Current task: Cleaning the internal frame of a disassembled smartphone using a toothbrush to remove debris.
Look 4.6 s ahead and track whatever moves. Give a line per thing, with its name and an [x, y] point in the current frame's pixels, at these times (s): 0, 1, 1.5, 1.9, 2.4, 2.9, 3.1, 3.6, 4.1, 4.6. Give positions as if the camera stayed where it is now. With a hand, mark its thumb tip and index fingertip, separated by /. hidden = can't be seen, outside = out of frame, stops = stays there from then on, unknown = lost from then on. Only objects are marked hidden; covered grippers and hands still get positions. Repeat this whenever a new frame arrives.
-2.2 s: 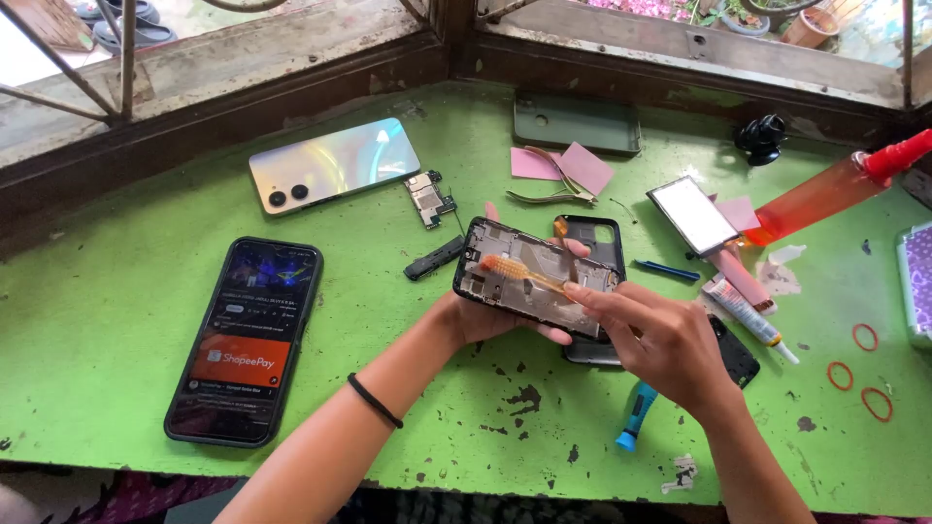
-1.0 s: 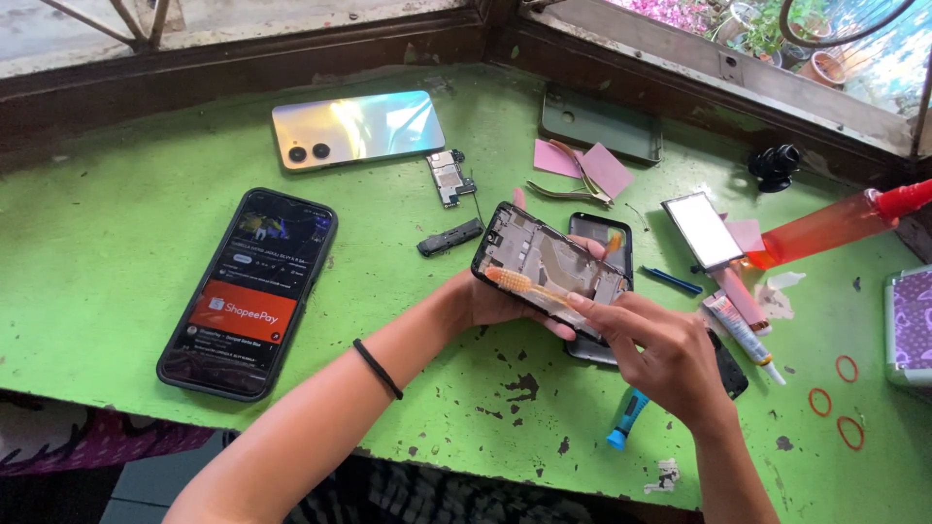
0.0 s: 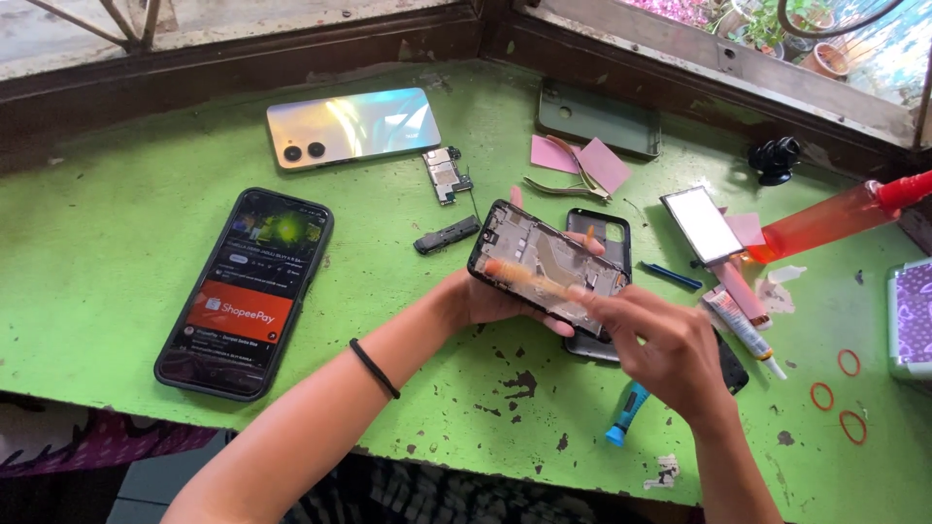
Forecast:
orange toothbrush: [565, 291] [569, 286] [567, 289] [567, 285] [560, 291] [560, 300] [558, 302] [589, 257] [593, 258] [568, 292]
left hand: [481, 243]/[602, 236] [480, 235]/[600, 236] [508, 186]/[596, 239] [508, 187]/[587, 239] [509, 192]/[598, 248] [511, 193]/[601, 249] [516, 192]/[602, 252] [520, 190]/[609, 251] [523, 197]/[604, 259] [527, 195]/[604, 259]
right hand: [606, 312]/[575, 306] [608, 309]/[578, 306] [607, 310]/[575, 304] [608, 308]/[577, 301] [599, 309]/[568, 302] [599, 313]/[566, 306] [596, 319]/[571, 319] [626, 285]/[600, 270] [625, 283]/[602, 275] [597, 312]/[577, 300]

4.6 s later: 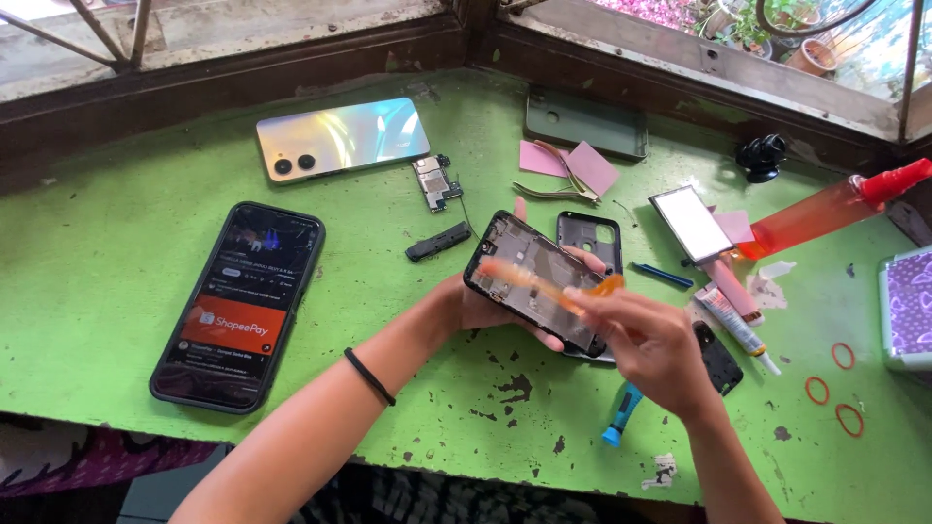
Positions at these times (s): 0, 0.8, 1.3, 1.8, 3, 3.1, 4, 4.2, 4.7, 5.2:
orange toothbrush: [561, 294] [562, 278] [576, 271] [586, 260] [576, 269] [583, 264] [571, 271] stops
left hand: [518, 198]/[596, 260] [510, 206]/[589, 263] [513, 198]/[597, 264] [509, 208]/[590, 261] [509, 202]/[593, 270] [507, 215]/[583, 272] [503, 195]/[594, 265] [506, 197]/[595, 260] [502, 193]/[596, 262] [506, 200]/[601, 264]
right hand: [590, 313]/[569, 302] [592, 302]/[573, 305] [601, 297]/[590, 293] [618, 284]/[600, 280] [619, 317]/[588, 288] [625, 312]/[594, 277] [607, 302]/[588, 286] [612, 298]/[597, 285] [610, 305]/[593, 295] [610, 300]/[608, 301]

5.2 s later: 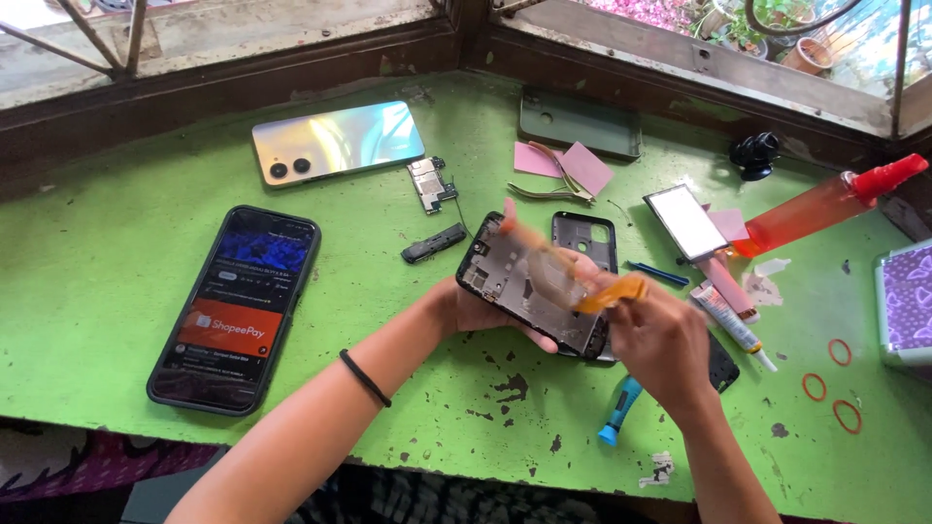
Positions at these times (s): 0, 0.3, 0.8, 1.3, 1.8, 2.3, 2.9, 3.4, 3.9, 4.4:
orange toothbrush: [572, 268] [571, 268] [577, 265] [553, 287] [542, 299] [548, 297] [558, 276] [556, 284] [550, 303] [550, 302]
left hand: [502, 199]/[597, 261] [503, 197]/[590, 262] [508, 196]/[599, 265] [496, 194]/[585, 247] [492, 195]/[579, 246] [491, 197]/[583, 244] [494, 196]/[582, 249] [477, 233]/[583, 235] [490, 195]/[585, 251] [488, 201]/[583, 249]
right hand: [606, 298]/[605, 299] [608, 297]/[586, 285] [610, 309]/[597, 299] [586, 305]/[558, 295] [575, 317]/[552, 318] [584, 311]/[557, 310] [589, 298]/[565, 289] [593, 309]/[567, 306] [579, 320]/[563, 325] [577, 323]/[559, 328]

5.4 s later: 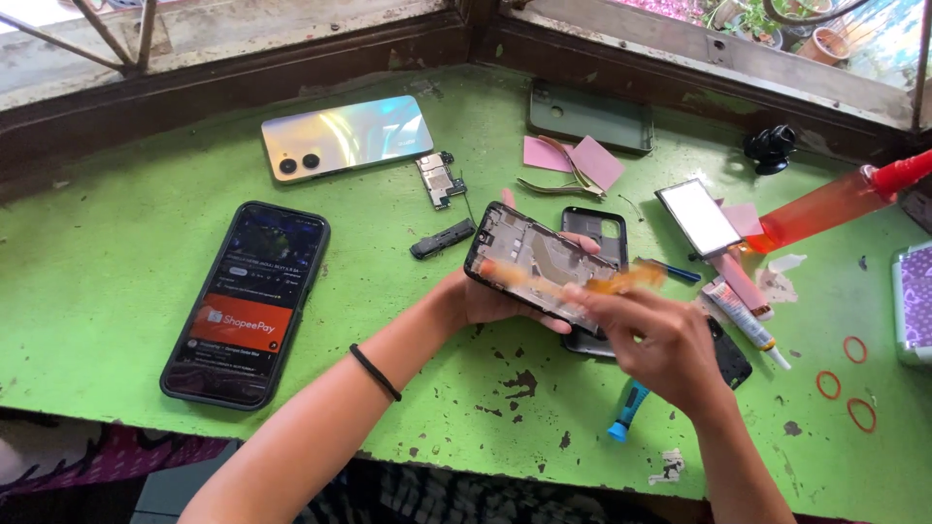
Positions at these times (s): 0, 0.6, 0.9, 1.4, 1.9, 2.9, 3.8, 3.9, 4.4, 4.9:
orange toothbrush: [561, 291] [563, 286] [574, 272] [576, 273] [573, 273] [567, 279] [551, 299] [567, 277] [560, 289] [561, 286]
left hand: [500, 194]/[596, 244] [500, 195]/[591, 237] [498, 215]/[585, 248] [500, 183]/[596, 244] [500, 184]/[595, 244] [492, 217]/[590, 241] [511, 193]/[602, 251] [492, 233]/[599, 237] [511, 188]/[600, 245] [510, 192]/[600, 240]
right hand: [600, 313]/[571, 308] [595, 309]/[570, 306] [604, 299]/[578, 291] [612, 297]/[585, 286] [609, 297]/[578, 289] [599, 305]/[577, 296] [588, 316]/[560, 305] [600, 303]/[576, 295] [596, 312]/[571, 306] [598, 304]/[569, 297]

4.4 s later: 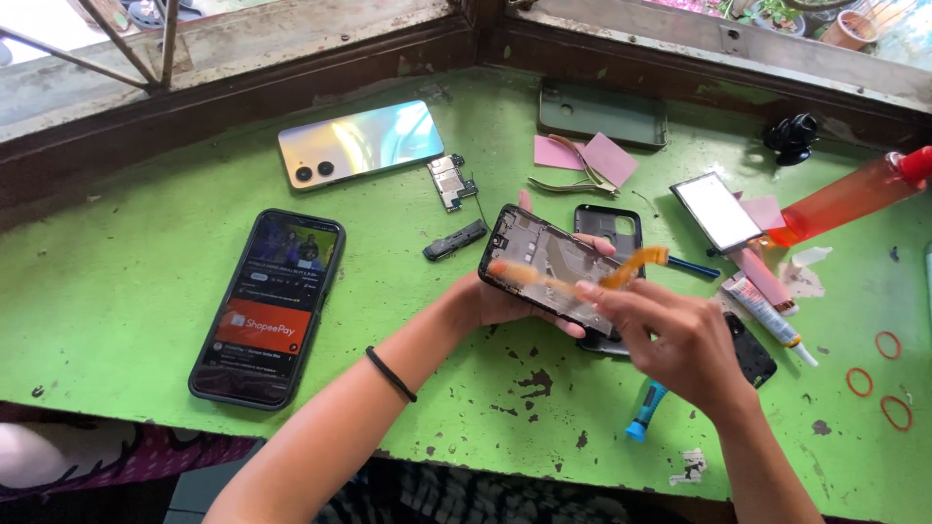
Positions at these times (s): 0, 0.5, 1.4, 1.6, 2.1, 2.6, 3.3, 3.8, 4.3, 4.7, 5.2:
orange toothbrush: [571, 290] [571, 287] [566, 293] [572, 281] [574, 277] [571, 286] [568, 291] [580, 272] [574, 281] [579, 279] [652, 234]
right hand: [608, 312]/[582, 307] [610, 304]/[580, 297] [603, 316]/[577, 305] [602, 308]/[576, 296] [611, 303]/[585, 293] [606, 311]/[579, 302] [601, 315]/[576, 307] [611, 305]/[591, 287] [605, 312]/[582, 295] [607, 307]/[585, 292] [652, 271]/[652, 229]

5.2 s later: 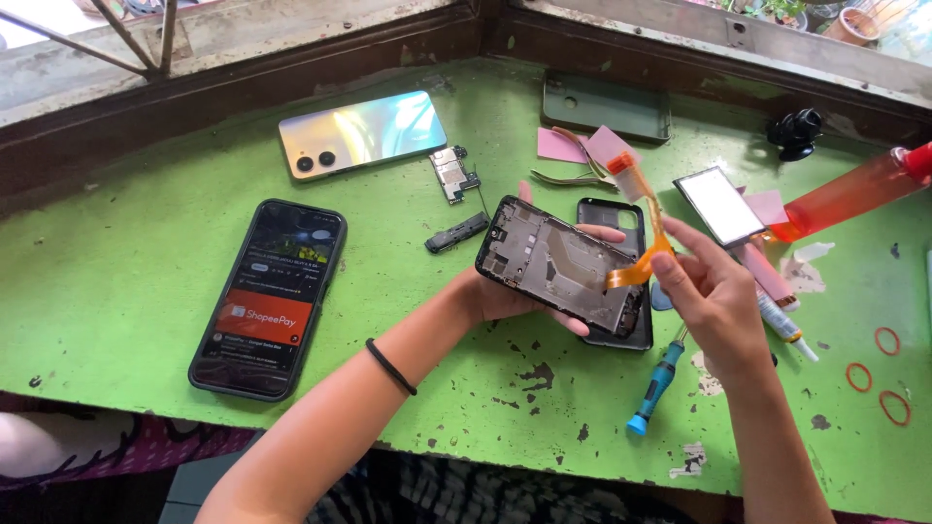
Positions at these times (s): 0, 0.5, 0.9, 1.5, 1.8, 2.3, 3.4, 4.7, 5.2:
smartphone internal frame with orange flex cable: [559, 265] [558, 270] [572, 253] [588, 203] [554, 178] [555, 183] [557, 179] [552, 187] [549, 190]
orange toothbrush: [657, 226] [643, 236] [695, 223] [666, 229] [662, 226] [619, 249] [626, 237] [631, 239] [624, 246]
left hand: [525, 186]/[622, 240] [525, 186]/[620, 249] [546, 221]/[612, 223] [607, 252]/[564, 180] [587, 233]/[537, 164] [566, 242]/[530, 170] [548, 245]/[521, 171] [536, 253]/[524, 178] [542, 254]/[528, 178]
right hand: [657, 262]/[657, 221] [639, 272]/[628, 289] [665, 255]/[658, 270] [644, 265]/[636, 268] [680, 247]/[671, 213] [632, 270]/[617, 254] [641, 265]/[630, 250] [643, 264]/[632, 246] [633, 267]/[622, 249]

